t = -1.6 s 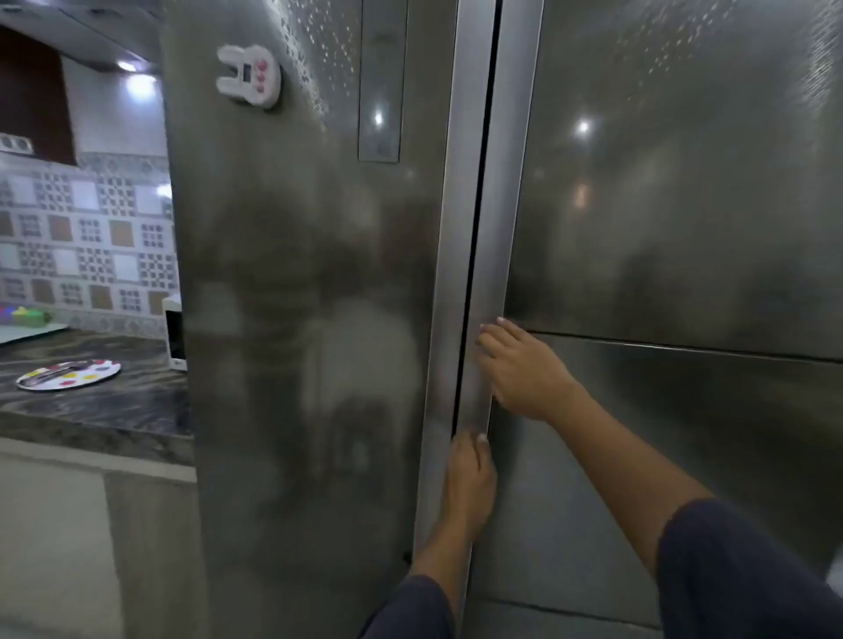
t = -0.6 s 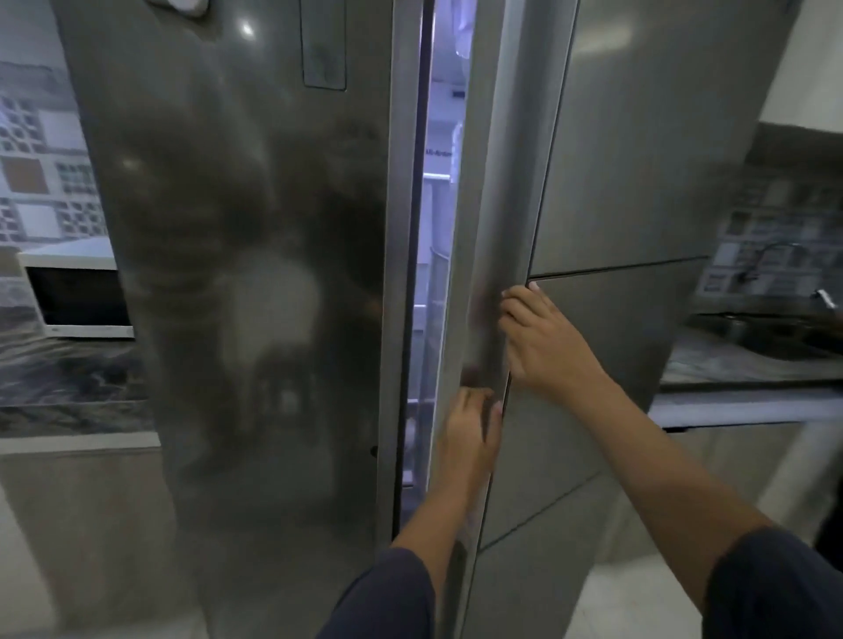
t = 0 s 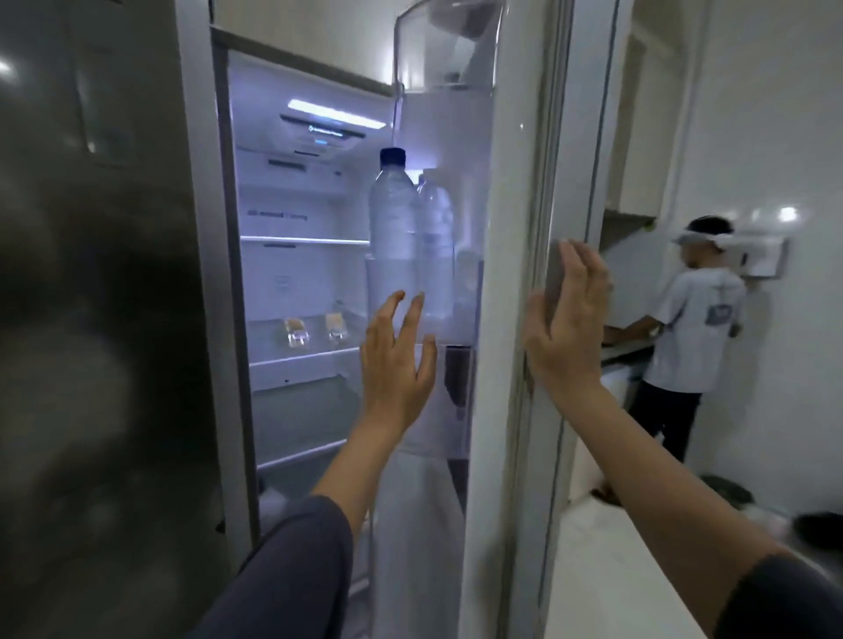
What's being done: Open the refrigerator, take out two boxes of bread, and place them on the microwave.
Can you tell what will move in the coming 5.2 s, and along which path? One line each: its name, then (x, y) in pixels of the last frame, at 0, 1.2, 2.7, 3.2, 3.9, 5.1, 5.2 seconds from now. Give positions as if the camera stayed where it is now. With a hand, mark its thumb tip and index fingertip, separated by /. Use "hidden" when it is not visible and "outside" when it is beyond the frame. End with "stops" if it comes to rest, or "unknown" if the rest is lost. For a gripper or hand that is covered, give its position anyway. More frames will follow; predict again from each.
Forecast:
steel refrigerator door with bottle racks: (487, 343) (556, 339) (499, 367) stops
clear plastic bread box: (296, 332) (296, 332) (296, 332) (296, 330) (292, 335) (318, 397) (311, 407)
clear plastic bread box: (336, 327) (336, 327) (336, 327) (334, 323) (331, 327) (380, 386) (380, 396)
triangular bread sandwich: (296, 331) (296, 331) (296, 331) (296, 329) (293, 333) (318, 394) (312, 404)
left hand: (428, 333)/(417, 293) (608, 303)/(601, 273) (301, 336)/(285, 328) (315, 335)/(283, 332) (304, 343)/(278, 335) (330, 415)/(293, 396) (327, 427)/(285, 407)
right hand: (539, 287)/(562, 242) (653, 300)/(709, 270) (349, 336)/(351, 323) (320, 334)/(345, 323) (327, 342)/(343, 330) (387, 404)/(397, 384) (385, 416)/(394, 393)

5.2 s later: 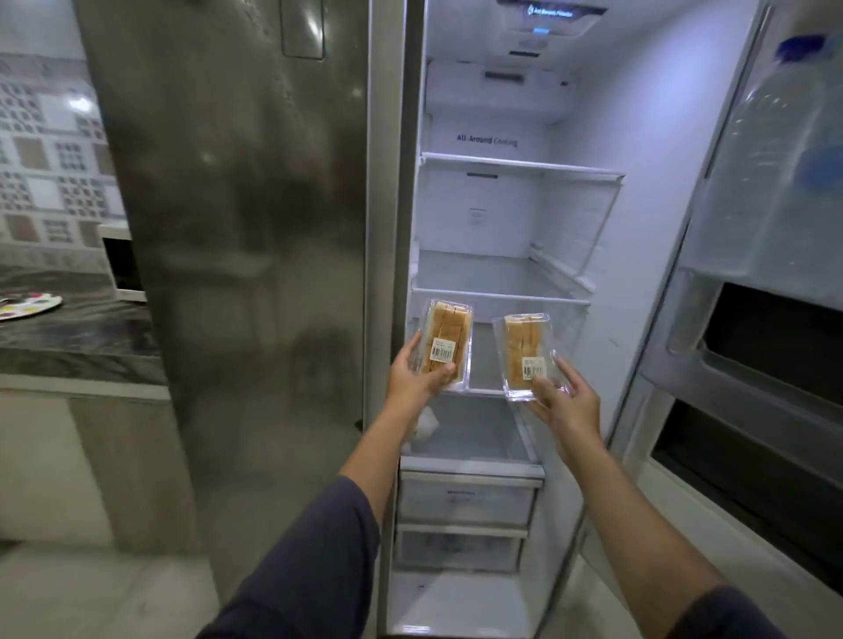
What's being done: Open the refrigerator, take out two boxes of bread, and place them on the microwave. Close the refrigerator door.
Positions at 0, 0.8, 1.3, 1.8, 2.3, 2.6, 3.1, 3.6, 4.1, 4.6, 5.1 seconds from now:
clear plastic bread box: (445, 343) outside outside outside (127, 211) (157, 211) (163, 212) (164, 212) (164, 212) hidden hidden
clear plastic bread box: (528, 354) (53, 418) outside (91, 250) (172, 213) (186, 212) (193, 213) (187, 212) (187, 212) hidden hidden
triangular bread sandwich: (447, 340) outside outside outside (129, 210) (158, 210) (165, 212) (166, 212) (166, 212) hidden hidden
left hand: (455, 369)/(423, 335) outside outside (10, 275)/outside (133, 224)/(126, 215) (160, 220)/(156, 215) (169, 218)/(166, 219) (148, 210)/(149, 204) (125, 257)/(138, 252) (69, 341)/(82, 338) (229, 436)/(260, 428)
right hand: (529, 380)/(551, 357) (69, 446)/(113, 408) outside (95, 264)/(115, 255) (176, 224)/(192, 220) (191, 222)/(202, 218) (200, 220)/(212, 222) (187, 224)/(194, 227) (124, 272)/(136, 270) outside/(9, 394) (45, 606)/(91, 596)

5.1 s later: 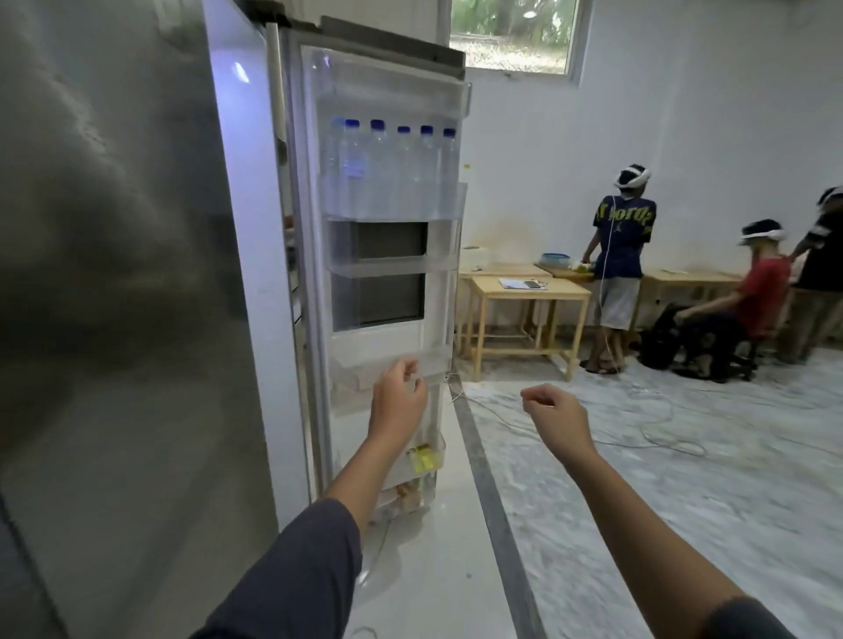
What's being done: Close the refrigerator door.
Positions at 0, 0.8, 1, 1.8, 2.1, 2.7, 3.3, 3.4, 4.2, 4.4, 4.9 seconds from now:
steel refrigerator door with bottle racks: (382, 277) (382, 277) (382, 277) (396, 263) (405, 258) (427, 259) (424, 248) (425, 242) (347, 214) (331, 213) (313, 213)
left hand: (420, 379)/(417, 363) (507, 294)/(506, 289) (512, 281)/(512, 278) (462, 223)/(459, 208) (459, 227)/(456, 209) (461, 239)/(462, 217) (456, 219)/(447, 194) (455, 210)/(444, 183) (346, 211)/(344, 170) (315, 218)/(310, 178) (273, 228)/(259, 192)
right hand: (528, 401)/(518, 392) (567, 306)/(562, 305) (554, 292)/(550, 292) (448, 234)/(440, 233) (452, 231)/(444, 232) (471, 240)/(468, 242) (462, 240)/(455, 224) (460, 230)/(454, 211) (344, 239)/(336, 200) (318, 239)/(312, 193) (283, 253)/(279, 201)

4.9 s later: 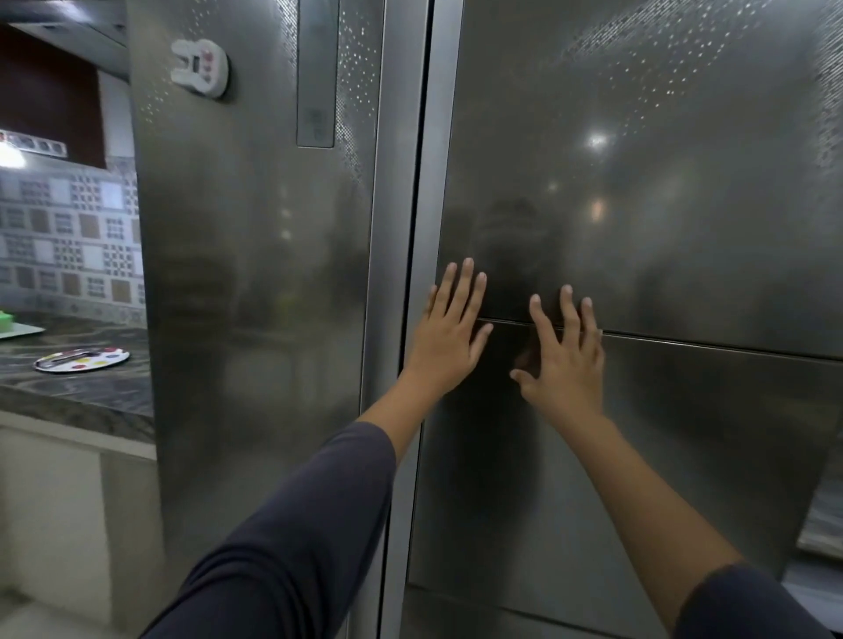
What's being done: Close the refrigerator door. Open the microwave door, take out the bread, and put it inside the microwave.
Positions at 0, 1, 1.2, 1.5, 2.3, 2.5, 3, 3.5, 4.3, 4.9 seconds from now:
steel refrigerator door with bottle racks: (632, 336) (322, 483) (322, 483) hidden hidden hidden hidden hidden hidden hidden
white microwave door with dark window: (192, 328) (192, 328) (192, 328) (192, 328) (192, 328) (192, 328) (192, 328) (208, 325) (200, 334) (163, 332)
left hand: (487, 327)/(478, 276) (52, 437)/(71, 406) outside outside (76, 320)/(81, 318) (135, 314)/(140, 311) (237, 328)/(240, 337) (247, 335)/(250, 344) (222, 340)/(228, 352) (159, 353)/(159, 360)
right hand: (516, 371)/(538, 296) (109, 447)/(145, 407) outside/(32, 403) outside (129, 328)/(143, 325) (172, 320)/(185, 316) (253, 310)/(263, 303) (263, 311)/(268, 306) (265, 315)/(269, 307) (156, 308)/(150, 306)

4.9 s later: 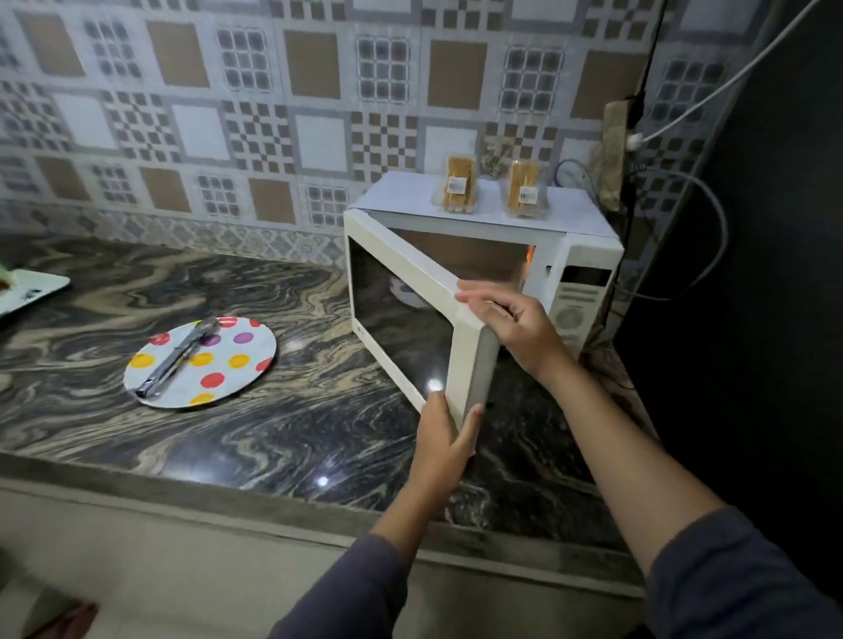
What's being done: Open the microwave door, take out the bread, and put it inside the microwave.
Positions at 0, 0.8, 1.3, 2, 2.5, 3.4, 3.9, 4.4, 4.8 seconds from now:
white microwave door with dark window: (406, 320) (307, 328) (295, 320) (278, 330) stops
clear plastic bread box: (457, 184) (457, 184) (457, 184) (457, 184) (457, 184) (463, 179) (454, 191) (453, 311) (438, 408)
clear plastic bread box: (526, 188) (526, 188) (526, 188) (526, 188) (526, 188) (518, 178) (517, 194) (543, 306) (518, 414)
triangular bread sandwich: (457, 183) (457, 183) (457, 183) (457, 183) (457, 183) (463, 176) (454, 189) (453, 307) (438, 407)
left hand: (478, 402)/(462, 408) (237, 416)/(251, 406) (204, 411)/(239, 426) (353, 431)/(361, 441) (476, 202)/(480, 208) (480, 192)/(446, 147) (475, 205)/(435, 158) (479, 322)/(425, 271) (458, 428)/(407, 381)
right hand: (469, 300)/(453, 296) (192, 336)/(214, 305) (168, 331)/(188, 294) (413, 344)/(405, 332) (555, 214)/(549, 204) (500, 199)/(529, 192) (516, 221)/(532, 201) (536, 337)/(566, 311) (516, 440)/(538, 416)

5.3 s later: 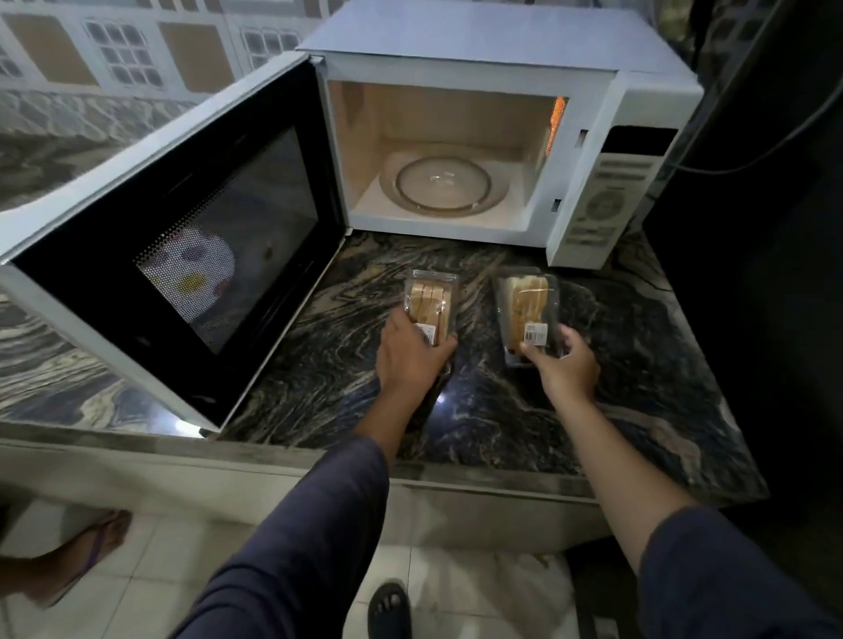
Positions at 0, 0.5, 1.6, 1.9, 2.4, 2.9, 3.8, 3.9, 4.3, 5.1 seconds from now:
triangular bread sandwich: (428, 310) (427, 309) (425, 313) (425, 313) (425, 313) (425, 313) (422, 319) (423, 319) (424, 317) (537, 293)
left hand: (452, 335)/(406, 315) (447, 310)/(405, 294) (401, 367)/(391, 352) (401, 361)/(394, 354) (401, 366)/(394, 357) (400, 363)/(394, 355) (400, 363)/(395, 356) (399, 361)/(395, 356) (398, 353)/(392, 349) (385, 344)/(391, 355)
right hand: (524, 341)/(555, 324) (535, 330)/(563, 309) (418, 358)/(414, 363) (418, 349)/(415, 357) (418, 334)/(412, 334) (446, 218)/(442, 213) (395, 287)/(428, 275) (400, 290)/(428, 278) (403, 298)/(432, 271) (520, 267)/(540, 252)

